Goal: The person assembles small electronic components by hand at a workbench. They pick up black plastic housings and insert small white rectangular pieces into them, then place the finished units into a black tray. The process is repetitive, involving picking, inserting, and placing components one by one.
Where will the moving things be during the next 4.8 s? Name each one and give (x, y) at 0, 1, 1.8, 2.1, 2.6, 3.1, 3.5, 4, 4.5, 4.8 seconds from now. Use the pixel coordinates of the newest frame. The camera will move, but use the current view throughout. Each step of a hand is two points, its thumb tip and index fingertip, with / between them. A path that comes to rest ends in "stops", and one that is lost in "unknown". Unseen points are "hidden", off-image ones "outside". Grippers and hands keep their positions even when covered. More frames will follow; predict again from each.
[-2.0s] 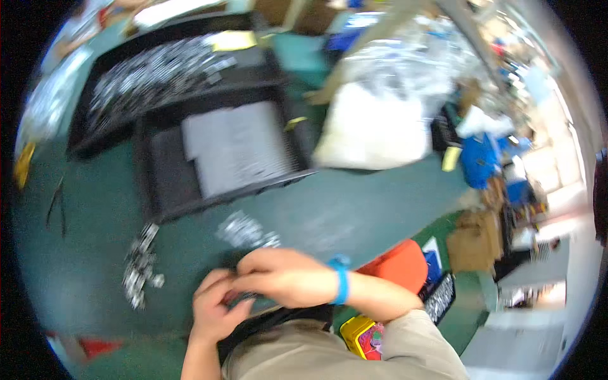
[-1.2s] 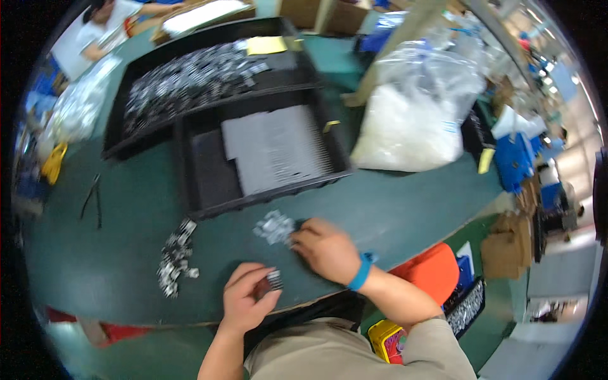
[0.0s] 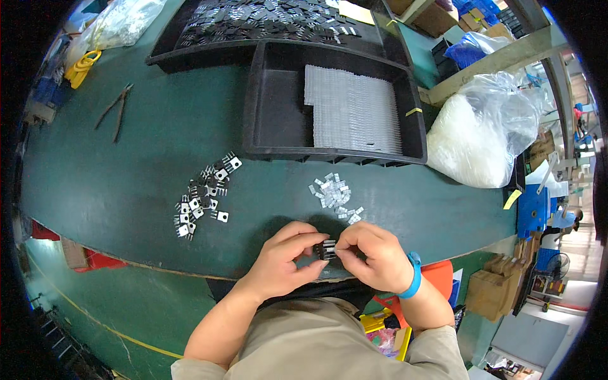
small translucent white sleeve: hidden (354, 220) (346, 231) (342, 245) (333, 246) hidden hidden hidden hidden hidden
small translucent white sleeve: hidden hidden hidden hidden hidden hidden (343, 210) (344, 209) (339, 216) (343, 236)
right hand: (343, 254)/(343, 248) (358, 221)/(359, 209) (349, 240)/(354, 233) (349, 248)/(352, 242) (348, 252)/(342, 246) (358, 218)/(358, 207) (350, 213)/(352, 206) (350, 214)/(354, 206) (346, 217)/(349, 212) (350, 239)/(353, 234)

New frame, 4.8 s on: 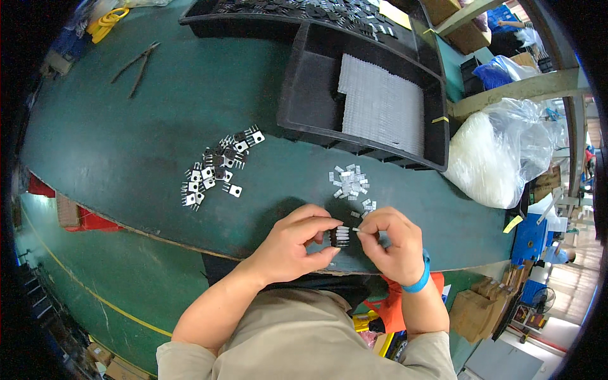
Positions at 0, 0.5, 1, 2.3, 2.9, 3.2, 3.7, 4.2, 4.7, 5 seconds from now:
small translucent white sleeve: (356, 229) (350, 238) (344, 240) hidden hidden hidden hidden hidden hidden hidden
small translucent white sleeve: hidden hidden hidden hidden hidden hidden hidden (354, 215) (358, 230) (346, 238)
right hand: (362, 233)/(368, 228) (357, 246)/(361, 237) (354, 247)/(355, 239) (360, 252)/(356, 242) (360, 248)/(367, 220) (346, 244)/(355, 212) (345, 243)/(354, 215) (364, 221)/(363, 212) (361, 234)/(367, 230) (353, 244)/(351, 236)

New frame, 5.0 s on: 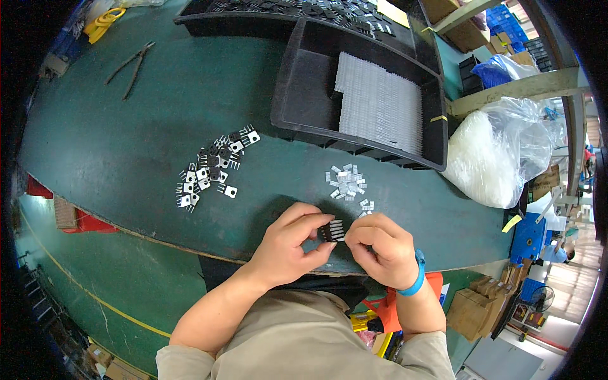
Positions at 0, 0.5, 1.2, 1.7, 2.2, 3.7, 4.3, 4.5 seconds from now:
stack of black transistors: (331, 231) (330, 228) (330, 227) (330, 226) (331, 227) (337, 227) (348, 233) (347, 233)
left hand: (329, 246)/(331, 220) (330, 243)/(331, 217) (328, 241)/(329, 217) (329, 243)/(330, 216) (329, 242)/(328, 216) (329, 244)/(336, 209) (324, 251)/(345, 209) (331, 248)/(348, 217)
right hand: (350, 245)/(348, 237) (349, 248)/(346, 242) (350, 250)/(344, 241) (348, 250)/(342, 241) (352, 248)/(347, 238) (343, 246)/(350, 207) (351, 247)/(371, 186) (350, 246)/(370, 187)

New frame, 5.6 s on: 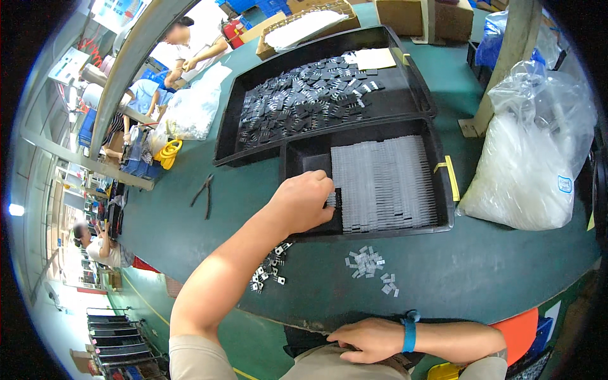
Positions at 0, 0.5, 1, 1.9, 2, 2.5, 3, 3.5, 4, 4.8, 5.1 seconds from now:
left hand: (329, 210)/(328, 192) (330, 209)/(327, 193) (329, 209)/(328, 190) (332, 208)/(320, 196) (333, 208)/(322, 195) (335, 208)/(320, 203) (335, 211)/(324, 202) (332, 212)/(325, 209) (336, 206)/(324, 209) (281, 273)/(268, 240) (304, 267)/(302, 245)
right hand: (344, 359)/(330, 340) (343, 359)/(330, 341) (343, 359)/(331, 341) (343, 359)/(330, 342) (343, 358)/(331, 343) (344, 358)/(332, 343) (341, 357)/(328, 342) (342, 357)/(329, 341) (344, 355)/(331, 340) (332, 332)/(325, 317) (306, 284)/(300, 273)

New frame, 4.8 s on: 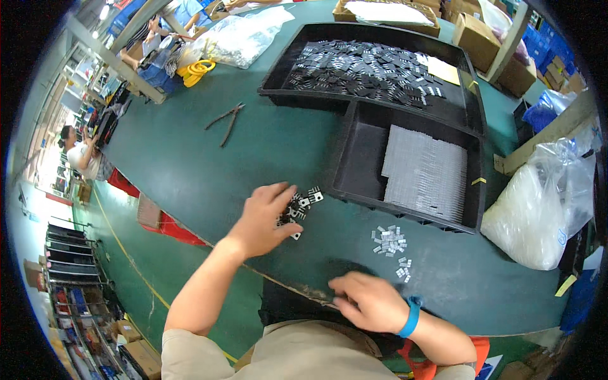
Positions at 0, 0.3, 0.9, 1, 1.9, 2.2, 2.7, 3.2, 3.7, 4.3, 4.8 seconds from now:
black three-pin transistor: hidden hidden (329, 226) (337, 225) (318, 228) (316, 255) (315, 250) (312, 253) (308, 255) hidden hidden
black three-pin transistor: hidden hidden hidden hidden hidden (312, 220) (312, 220) (312, 220) (312, 220) (325, 231) (303, 247)
left hand: (295, 228)/(294, 188) (321, 229)/(327, 205) (301, 236)/(304, 226) (306, 246)/(311, 238) (301, 254)/(307, 254) (302, 253)/(310, 251) (301, 257)/(309, 254) (304, 262)/(310, 257) (302, 263)/(305, 259) (298, 254)/(300, 251) (296, 255)/(298, 251)
right hand: (338, 303)/(334, 286) (329, 246)/(327, 232) (334, 234)/(336, 222) (343, 226)/(343, 218) (326, 234)/(321, 222) (322, 254)/(313, 240) (313, 258)/(315, 250) (315, 256)/(315, 252) (311, 260)/(313, 256) (329, 233)/(328, 223) (307, 250)/(310, 245)

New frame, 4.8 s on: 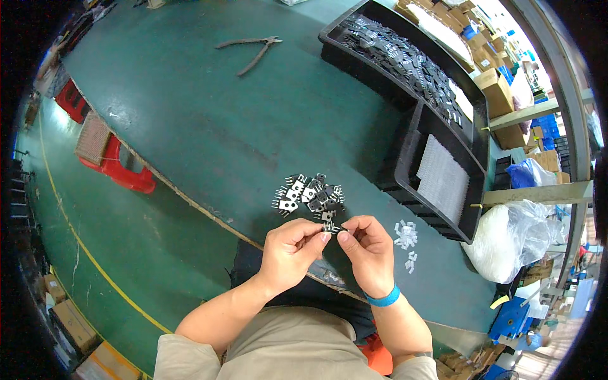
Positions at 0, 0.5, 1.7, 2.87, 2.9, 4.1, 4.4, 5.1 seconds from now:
small bunch of black transistors: (328, 229) (329, 232) (324, 228) (328, 236) (329, 235) (327, 234) (328, 238) (313, 230)
black three-pin transistor: hidden hidden (352, 218) (335, 237) (335, 237) hidden hidden hidden
left hand: (325, 237)/(326, 232) (325, 241)/(326, 233) (322, 238)/(320, 231) (327, 248)/(325, 238) (327, 248)/(325, 238) (326, 246)/(323, 237) (326, 248)/(323, 239) (315, 246)/(310, 233)
right hand: (340, 234)/(344, 228) (335, 238)/(336, 236) (353, 225)/(354, 217) (341, 236)/(342, 231) (344, 233)/(346, 227) (335, 243)/(340, 238) (334, 245)/(338, 243) (326, 227)/(330, 218)

